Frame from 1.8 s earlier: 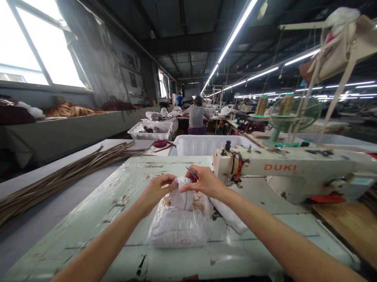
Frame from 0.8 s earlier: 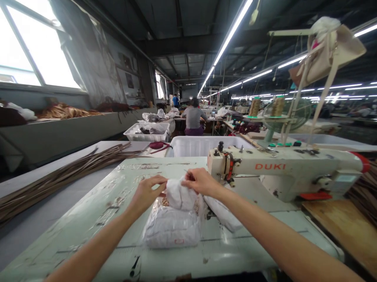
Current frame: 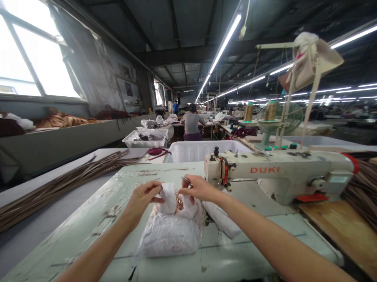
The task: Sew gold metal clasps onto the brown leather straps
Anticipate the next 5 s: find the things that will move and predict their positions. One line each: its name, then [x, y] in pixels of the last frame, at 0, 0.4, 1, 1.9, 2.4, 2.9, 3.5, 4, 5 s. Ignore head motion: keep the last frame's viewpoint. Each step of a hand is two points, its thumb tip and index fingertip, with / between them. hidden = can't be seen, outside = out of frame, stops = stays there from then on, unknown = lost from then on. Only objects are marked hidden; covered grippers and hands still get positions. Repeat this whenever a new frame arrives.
red-handled thread snips: [187, 181] [186, 188] [185, 178] [184, 173] [190, 170] [192, 172] [186, 180] [189, 177] [193, 175]
white tissue wrapping sheet: [168, 199] [172, 200] [171, 194] [177, 191] [178, 189] [178, 185] [175, 193] [174, 188] [178, 191]
white tissue wrapping sheet: [188, 205] hidden hidden hidden hidden hidden hidden [196, 211] [196, 211]
left hand: [165, 189]/[170, 189] [167, 188]/[170, 186] [165, 191]/[167, 185] [170, 187]/[172, 175] [172, 194]/[177, 182] [176, 186]/[172, 179] [173, 189]/[173, 183] [167, 180]/[169, 182] [169, 193]/[168, 197]
right hand: [179, 196]/[184, 194] [173, 202]/[180, 198] [180, 183]/[183, 183] [175, 181]/[177, 179] [179, 177]/[184, 182] [181, 185]/[187, 181] [179, 194]/[184, 187] [187, 179]/[189, 180] [188, 176]/[188, 178]

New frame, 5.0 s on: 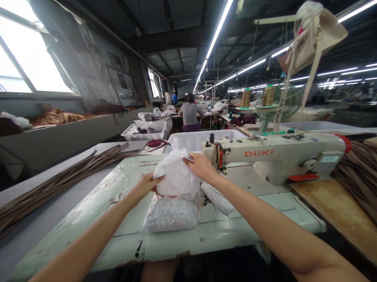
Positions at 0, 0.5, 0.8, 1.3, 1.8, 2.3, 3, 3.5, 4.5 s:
red-handled thread snips: [189, 159] [184, 153] [182, 156] [178, 160] [175, 161] [184, 160] [181, 165] [177, 164] hidden
white tissue wrapping sheet: [176, 174] [166, 160] [133, 172] [139, 201] [148, 203] [148, 207] [148, 217] [151, 215] [144, 211]
white tissue wrapping sheet: [192, 190] [192, 190] [192, 190] [178, 183] [172, 183] [174, 176] [175, 180] [173, 177] [169, 175]
left hand: [167, 176]/[167, 180] [165, 170]/[167, 161] [143, 175]/[139, 165] [146, 177]/[150, 181] [168, 182]/[171, 176] [169, 182]/[173, 168] [169, 189]/[169, 183] [169, 186]/[169, 181] [159, 177]/[159, 182]
right hand: [184, 160]/[185, 162] [174, 155]/[177, 158] [175, 169]/[181, 161] [169, 169]/[175, 168] [168, 177]/[171, 171] [178, 163]/[181, 166] [178, 175]/[182, 174] [172, 170]/[174, 168] [187, 182]/[186, 180]

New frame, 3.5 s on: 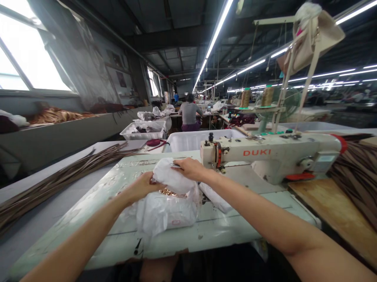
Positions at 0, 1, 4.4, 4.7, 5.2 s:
red-handled thread snips: [176, 164] hidden [187, 178] [187, 169] [184, 166]
clear plastic bag of gold clasps: [175, 205] [175, 205] [170, 203] [170, 200] [169, 196]
white tissue wrapping sheet: [150, 214] [142, 209] hidden hidden hidden
left hand: [168, 185]/[168, 180] [158, 176]/[158, 181] unknown
right hand: [171, 169]/[173, 167] [185, 181]/[185, 179] [186, 184]/[188, 180] [191, 171]/[188, 172] [188, 168]/[184, 167]

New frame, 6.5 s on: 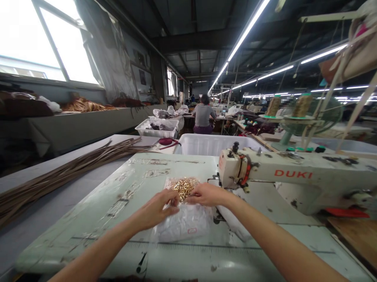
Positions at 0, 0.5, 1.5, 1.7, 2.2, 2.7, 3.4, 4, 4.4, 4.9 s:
red-handled thread snips: hidden hidden [202, 192] [202, 192] [200, 185] [201, 179] [200, 167] [200, 159] [194, 161] [194, 158]
white tissue wrapping sheet: [185, 211] [184, 213] [189, 205] [189, 205] [188, 200] [183, 191] [184, 185] [184, 177] [178, 181] [183, 175]
left hand: [178, 209]/[175, 210] [177, 252]/[172, 222] [179, 203]/[177, 205] [179, 199]/[176, 202] [187, 189]/[188, 194] [183, 177]/[185, 180] [173, 168]/[174, 173] [172, 161]/[173, 165] [183, 181]/[166, 157] [184, 184]/[178, 174]
right hand: [190, 198]/[196, 204] [197, 226]/[198, 212] [199, 202]/[199, 202] [201, 203]/[201, 203] [197, 190]/[198, 194] [191, 184]/[194, 186] [198, 170]/[193, 167] [195, 162]/[194, 162] [192, 162]/[190, 163] [191, 165]/[188, 166]

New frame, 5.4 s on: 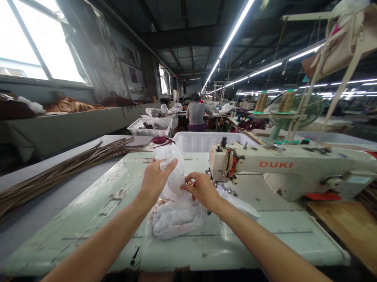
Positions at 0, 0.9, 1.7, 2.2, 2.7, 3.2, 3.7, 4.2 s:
red-handled thread snips: [191, 183] [195, 170] [200, 171] [198, 188] [191, 176] [183, 163] [178, 170] [190, 168]
white tissue wrapping sheet: [172, 170] [166, 169] [156, 163] [136, 181] [119, 207] [134, 226] stops
white tissue wrapping sheet: [178, 208] [178, 208] [178, 208] [178, 208] [177, 206] [174, 187] [175, 190] [171, 191]
left hand: [175, 161]/[175, 164] [146, 163]/[162, 162] [159, 163]/[156, 155] [134, 164]/[135, 165] [146, 180]/[139, 187] [162, 183]/[167, 182] [171, 181]/[175, 176] [171, 176]/[174, 177]
right hand: [182, 187]/[186, 186] [188, 175]/[186, 175] [189, 176]/[189, 177] [198, 194]/[194, 196] [199, 199]/[195, 201] [186, 169]/[182, 169] [183, 171]/[184, 174] [182, 178]/[187, 180]

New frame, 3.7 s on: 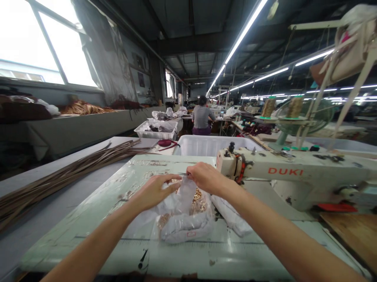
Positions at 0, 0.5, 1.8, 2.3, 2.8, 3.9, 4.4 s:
red-handled thread snips: [187, 174] [198, 172] [197, 171] [198, 190] [196, 189] [204, 180] [200, 172]
white tissue wrapping sheet: [184, 194] [181, 195] [190, 189] [174, 193] [179, 186] [180, 185] [181, 190]
left hand: [181, 185]/[183, 181] [180, 180]/[182, 181] [186, 194]/[186, 188] [176, 177]/[178, 178] [171, 181]/[162, 195] [171, 182]/[167, 194] [177, 190]/[179, 193]
right hand: [192, 175]/[192, 178] [190, 182]/[195, 185] [186, 175]/[197, 181] [191, 203]/[193, 204] [198, 195]/[201, 197] [196, 184]/[201, 186] [199, 175]/[198, 175]

